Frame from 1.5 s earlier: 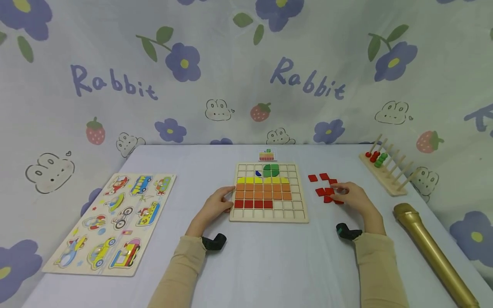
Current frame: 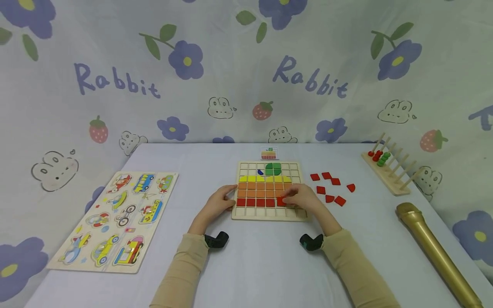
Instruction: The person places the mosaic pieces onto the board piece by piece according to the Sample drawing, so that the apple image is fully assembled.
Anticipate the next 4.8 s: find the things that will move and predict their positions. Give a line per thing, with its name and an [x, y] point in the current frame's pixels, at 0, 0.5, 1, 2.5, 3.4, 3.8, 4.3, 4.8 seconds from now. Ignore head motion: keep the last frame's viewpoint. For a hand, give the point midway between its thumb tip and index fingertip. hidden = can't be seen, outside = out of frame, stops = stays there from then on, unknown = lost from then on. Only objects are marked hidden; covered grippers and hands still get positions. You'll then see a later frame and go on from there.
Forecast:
red square tile: [340, 201] [340, 201] hidden [299, 196] [290, 203] stops
right hand: [278, 199] [277, 203] [315, 187] [295, 197] [286, 208] [286, 208] [320, 180] [334, 182]

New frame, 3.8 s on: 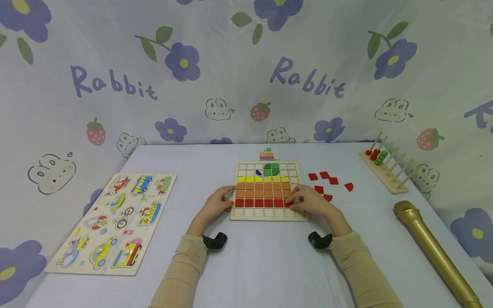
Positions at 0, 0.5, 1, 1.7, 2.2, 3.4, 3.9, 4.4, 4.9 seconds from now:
red quarter-circle tile: [328, 197] [328, 197] [328, 197] [328, 197] [327, 196] [239, 209] stops
right hand: [284, 208] [318, 179] [332, 182] [326, 185] [322, 200] [234, 209] [232, 211] [236, 211] [291, 183]

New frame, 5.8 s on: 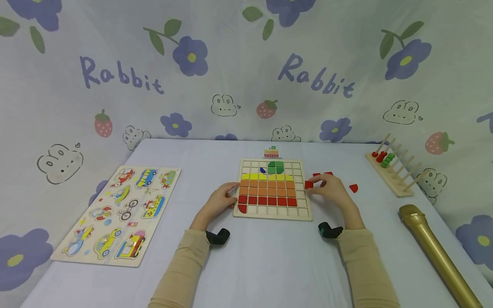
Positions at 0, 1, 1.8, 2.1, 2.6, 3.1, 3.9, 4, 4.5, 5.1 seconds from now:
red square tile: [309, 185] [252, 208] stops
red square tile: [332, 186] [332, 186] [332, 186] [332, 185] [333, 185] [316, 179] [263, 207] stops
right hand: [305, 188] [247, 215] [265, 198] [312, 183] [330, 186] [312, 178] [257, 211] stops

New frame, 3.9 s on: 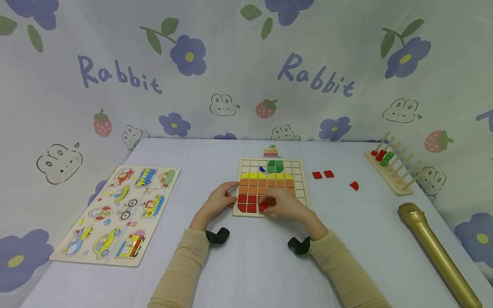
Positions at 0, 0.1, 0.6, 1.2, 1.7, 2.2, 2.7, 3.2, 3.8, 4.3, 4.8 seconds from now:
red square tile: [329, 174] [329, 174] [329, 174] [329, 174] [329, 174] [328, 174] [329, 175] [299, 185] [272, 208] stops
right hand: [257, 210] [256, 212] [256, 214] [258, 214] [289, 183] [326, 174] [328, 175] [299, 183] [270, 207] [270, 210] [302, 180]

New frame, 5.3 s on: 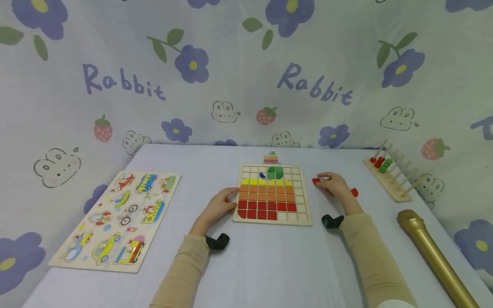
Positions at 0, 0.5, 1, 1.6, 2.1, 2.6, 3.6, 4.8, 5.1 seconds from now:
red square tile: [316, 181] [317, 181] [293, 197] [283, 214] stops
red quarter-circle tile: [355, 192] [355, 192] [355, 192] [355, 192] [355, 192] [355, 190] [354, 187] [293, 214] [292, 214]
right hand: [315, 181] [316, 182] [292, 196] [281, 214] [280, 215] [329, 189] [346, 190] [289, 215] [289, 215]

